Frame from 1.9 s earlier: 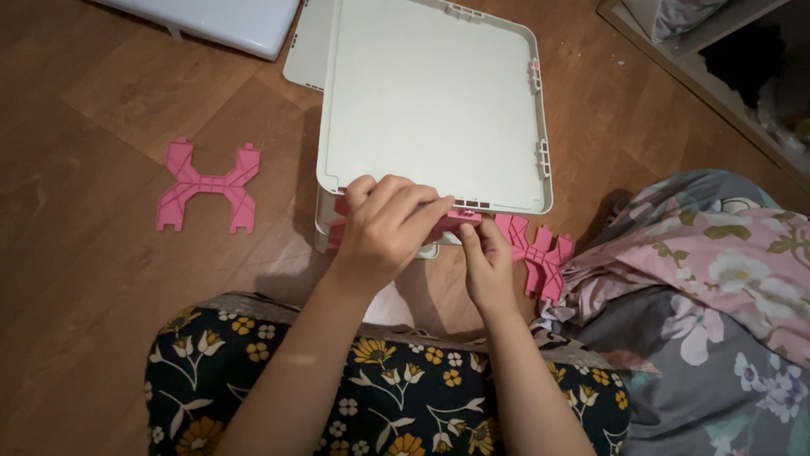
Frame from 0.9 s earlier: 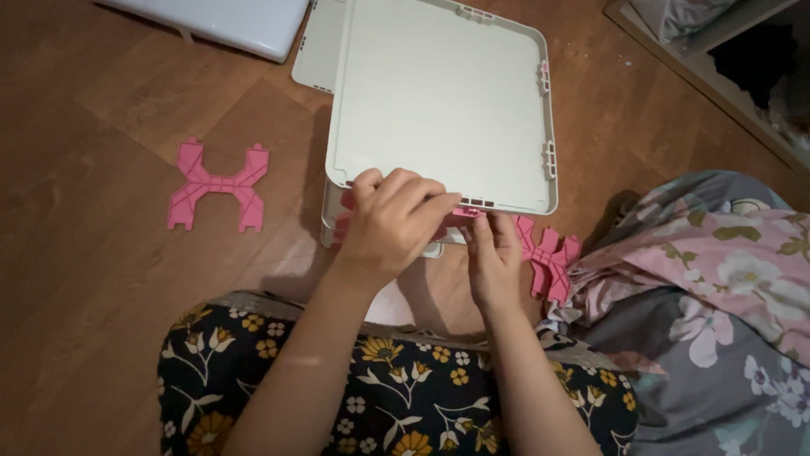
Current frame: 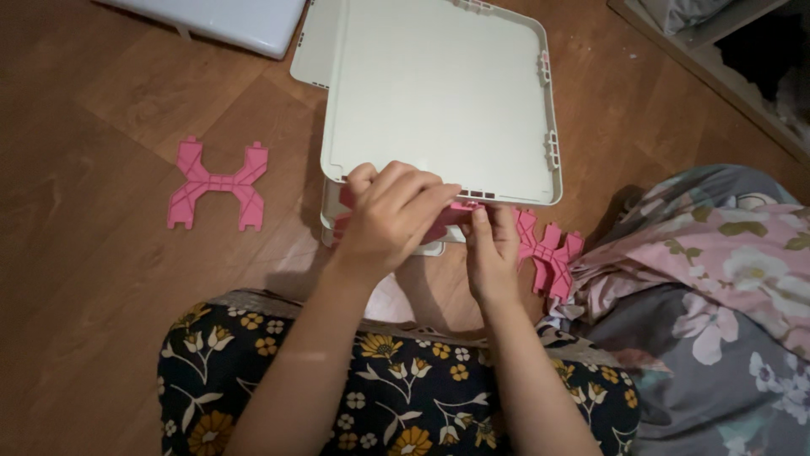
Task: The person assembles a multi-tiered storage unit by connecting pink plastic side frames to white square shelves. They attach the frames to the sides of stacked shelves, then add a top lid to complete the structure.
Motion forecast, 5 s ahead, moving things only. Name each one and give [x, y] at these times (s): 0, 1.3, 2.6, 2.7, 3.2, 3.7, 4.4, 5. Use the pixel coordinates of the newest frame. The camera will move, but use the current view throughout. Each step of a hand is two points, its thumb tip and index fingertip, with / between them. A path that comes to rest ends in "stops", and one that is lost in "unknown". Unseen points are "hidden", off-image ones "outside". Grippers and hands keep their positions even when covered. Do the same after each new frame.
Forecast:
white and pink tiered shelf unit: [440, 117] [444, 126] [464, 127] [466, 128] [474, 125] [532, 136] [510, 140] [514, 142]
pink X-shaped side frame: [554, 257] [554, 257] [554, 257] [554, 257] [554, 257] [554, 257] [555, 253] [692, 202]
left hand: [444, 202]/[452, 186] [440, 211]/[454, 197] [457, 219]/[443, 209] [459, 218]/[445, 207] [543, 261]/[540, 230] [497, 247]/[476, 251] [483, 234]/[459, 243] [425, 206]/[399, 223]
right hand: [481, 209]/[474, 191] [468, 219]/[465, 202] [584, 215]/[551, 245] [657, 230]/[622, 263] [619, 244]/[610, 248] [545, 276]/[554, 277] [539, 270]/[558, 259] [631, 220]/[632, 216]

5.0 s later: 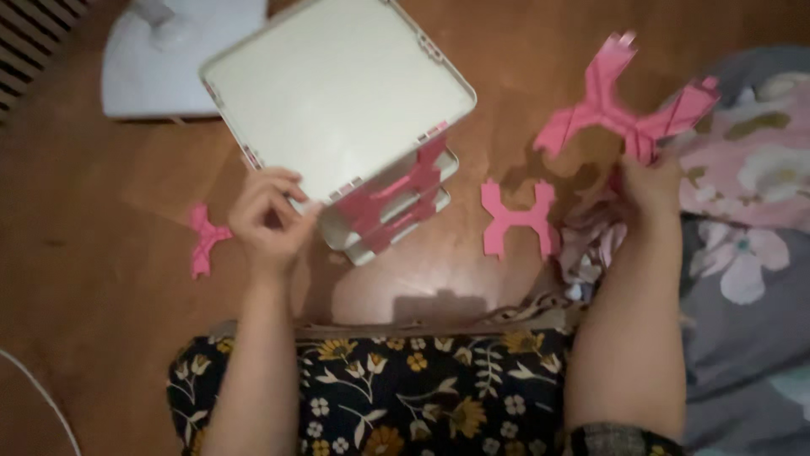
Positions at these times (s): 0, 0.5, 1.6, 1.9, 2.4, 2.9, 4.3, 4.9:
white and pink tiered shelf unit: [348, 120] [361, 115] [351, 98] [346, 102] [354, 92] stops
pink X-shaped side frame: [623, 119] [593, 165] [476, 199] stops
pink X-shaped side frame: [518, 218] [518, 218] [514, 223] [543, 213] [572, 132] [546, 80] [418, 89] [460, 80]
left hand: [316, 199]/[290, 220] [312, 182]/[261, 161] [358, 195]/[352, 192] [356, 197]/[350, 191] [396, 210]/[384, 223] [518, 255]/[503, 196] [351, 169]/[336, 141] [363, 177]/[347, 149]
right hand: [621, 155]/[625, 150] [596, 182]/[611, 179] [539, 243]/[542, 245] [566, 216]/[568, 219] [618, 171]/[613, 165] [552, 164]/[555, 149] [485, 132]/[476, 103] [500, 128]/[507, 108]

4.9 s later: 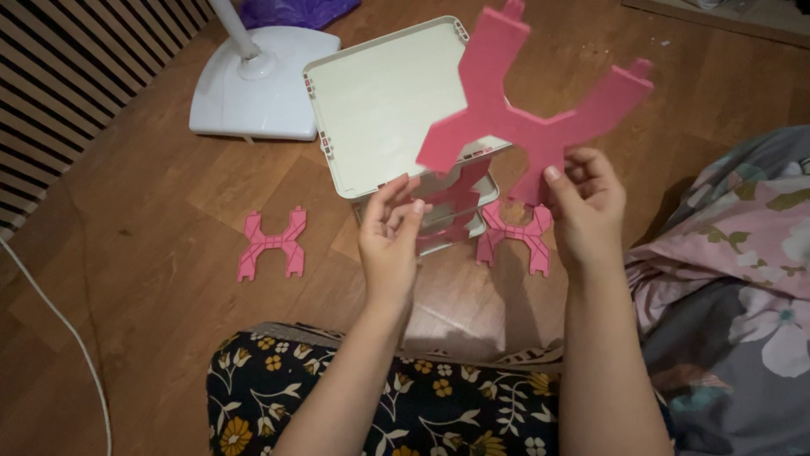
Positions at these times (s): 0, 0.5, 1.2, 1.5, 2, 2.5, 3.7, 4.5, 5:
white and pink tiered shelf unit: [405, 127] [405, 127] [405, 127] [405, 127] [405, 127] [405, 127] [405, 127] [434, 125] [444, 123]
pink X-shaped side frame: [521, 127] [469, 141] [436, 136] [437, 129] [438, 116] [445, 118] [383, 125] [353, 106] [353, 106]
left hand: [419, 206]/[407, 179] [508, 252]/[476, 189] [401, 197]/[400, 185] [380, 167]/[387, 164] [384, 140]/[394, 132] [391, 140]/[393, 131] [399, 156]/[399, 156] [402, 215]/[405, 212] [428, 231]/[420, 220]
right hand: [552, 173]/[560, 156] [472, 207]/[495, 175] [418, 238]/[410, 194] [415, 241]/[406, 206] [547, 170]/[544, 157] [542, 171]/[539, 159] outside/[425, 62] [452, 223]/[455, 216] [449, 218]/[470, 201]

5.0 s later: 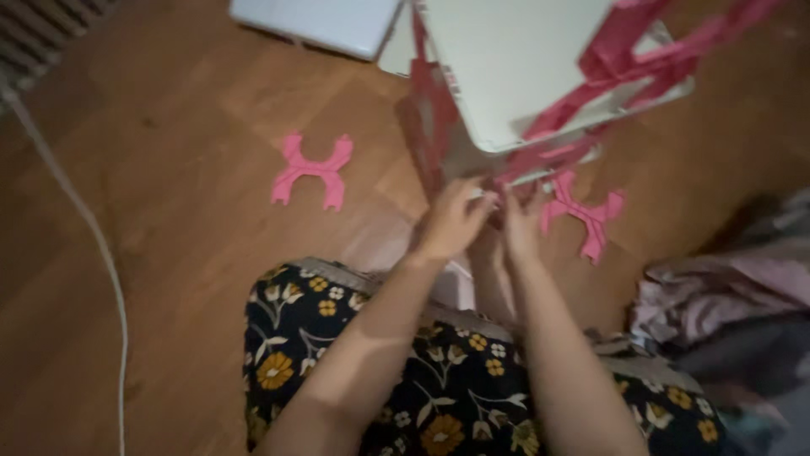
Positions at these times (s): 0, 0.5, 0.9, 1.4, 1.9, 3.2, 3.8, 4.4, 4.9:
white and pink tiered shelf unit: [532, 76] [534, 101] [591, 128] [633, 118] [605, 124] [510, 119] stops
pink X-shaped side frame: [313, 168] [313, 168] [313, 168] [313, 168] [349, 155] [678, 121] [689, 100] [626, 139] [643, 153]
left hand: [490, 199]/[479, 184] [420, 169]/[419, 168] [408, 187]/[401, 187] [374, 200]/[354, 195] [379, 162]/[365, 162] [601, 241]/[567, 209] [572, 206]/[568, 145] [514, 163]/[535, 137] [515, 175]/[540, 150]
right hand: [508, 186]/[530, 171] [574, 178]/[570, 170] [708, 192]/[697, 177] [648, 210]/[691, 186] [648, 199]/[667, 188] [663, 217]/[677, 202] [655, 215]/[684, 198] [667, 206]/[714, 169] [666, 194]/[695, 160]

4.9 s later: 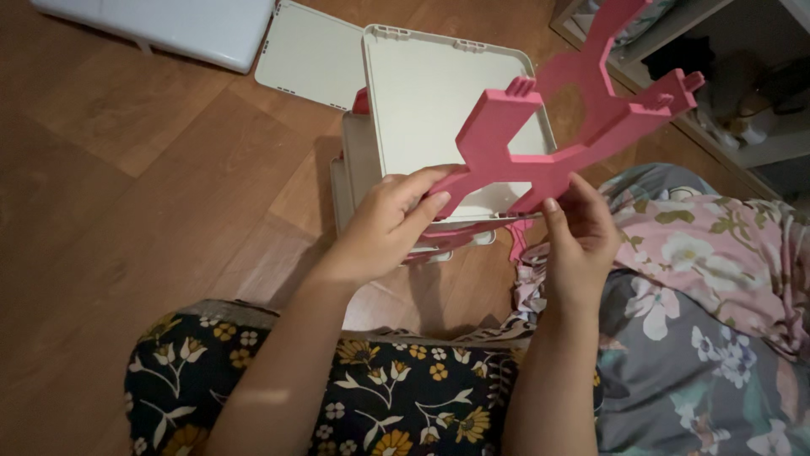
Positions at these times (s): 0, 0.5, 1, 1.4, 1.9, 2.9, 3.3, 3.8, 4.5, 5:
white and pink tiered shelf unit: [440, 143] [440, 143] [440, 143] [440, 143] [440, 143] [453, 147] [444, 128] [458, 125] [493, 151] [444, 155]
pink X-shaped side frame: [518, 236] [518, 236] [518, 236] [518, 236] [518, 236] [518, 236] [518, 236] [518, 236] [592, 210] [594, 245]
pink X-shaped side frame: [529, 168] [534, 175] [529, 181] [528, 180] [527, 182] [736, 45] stops
left hand: [447, 194]/[464, 170] [449, 201]/[463, 175] [441, 207]/[454, 191] [445, 208]/[452, 190] [450, 210]/[459, 195] [404, 168]/[399, 145] [516, 275]/[525, 250] [388, 182]/[365, 144] [505, 273]/[471, 243] [381, 204]/[356, 179]
right hand: [549, 201]/[565, 174] [547, 206]/[564, 180] [543, 210]/[557, 188] [633, 220]/[619, 239] [604, 28]/[571, 96] [502, 236]/[499, 214] [599, 189]/[571, 179] [526, 220]/[520, 220] [474, 224]/[483, 225] [466, 240]/[475, 248]

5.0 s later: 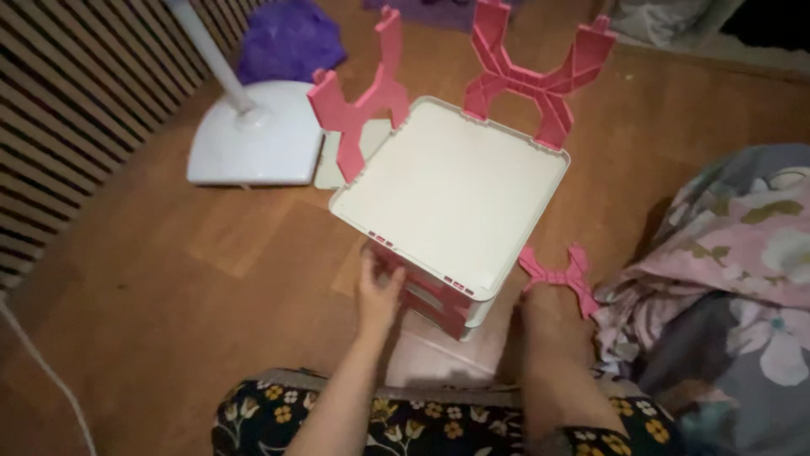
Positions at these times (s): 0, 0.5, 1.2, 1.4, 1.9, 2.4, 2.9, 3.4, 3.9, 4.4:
white and pink tiered shelf unit: [445, 215] [441, 228] [457, 223] [467, 223] stops
pink X-shaped side frame: [557, 277] [649, 295] hidden hidden [541, 222] [517, 226] [517, 227] [504, 235] [498, 239] [498, 254]
left hand: [403, 266]/[383, 248] [411, 272]/[401, 268] [455, 274]/[438, 277] [431, 274]/[407, 275] [437, 251]/[435, 225] [429, 260]/[429, 240] [429, 261]/[428, 244] [428, 265]/[427, 248] [440, 260]/[430, 243] [447, 265]/[440, 243]
right hand: [528, 287]/[540, 294] [576, 231]/[573, 247] [674, 247]/[687, 214] [643, 237]/[655, 203] [567, 266]/[566, 240] [561, 274]/[559, 252] [565, 277]/[560, 253] [557, 276]/[552, 254] [611, 262]/[627, 260] [541, 127]/[525, 192]

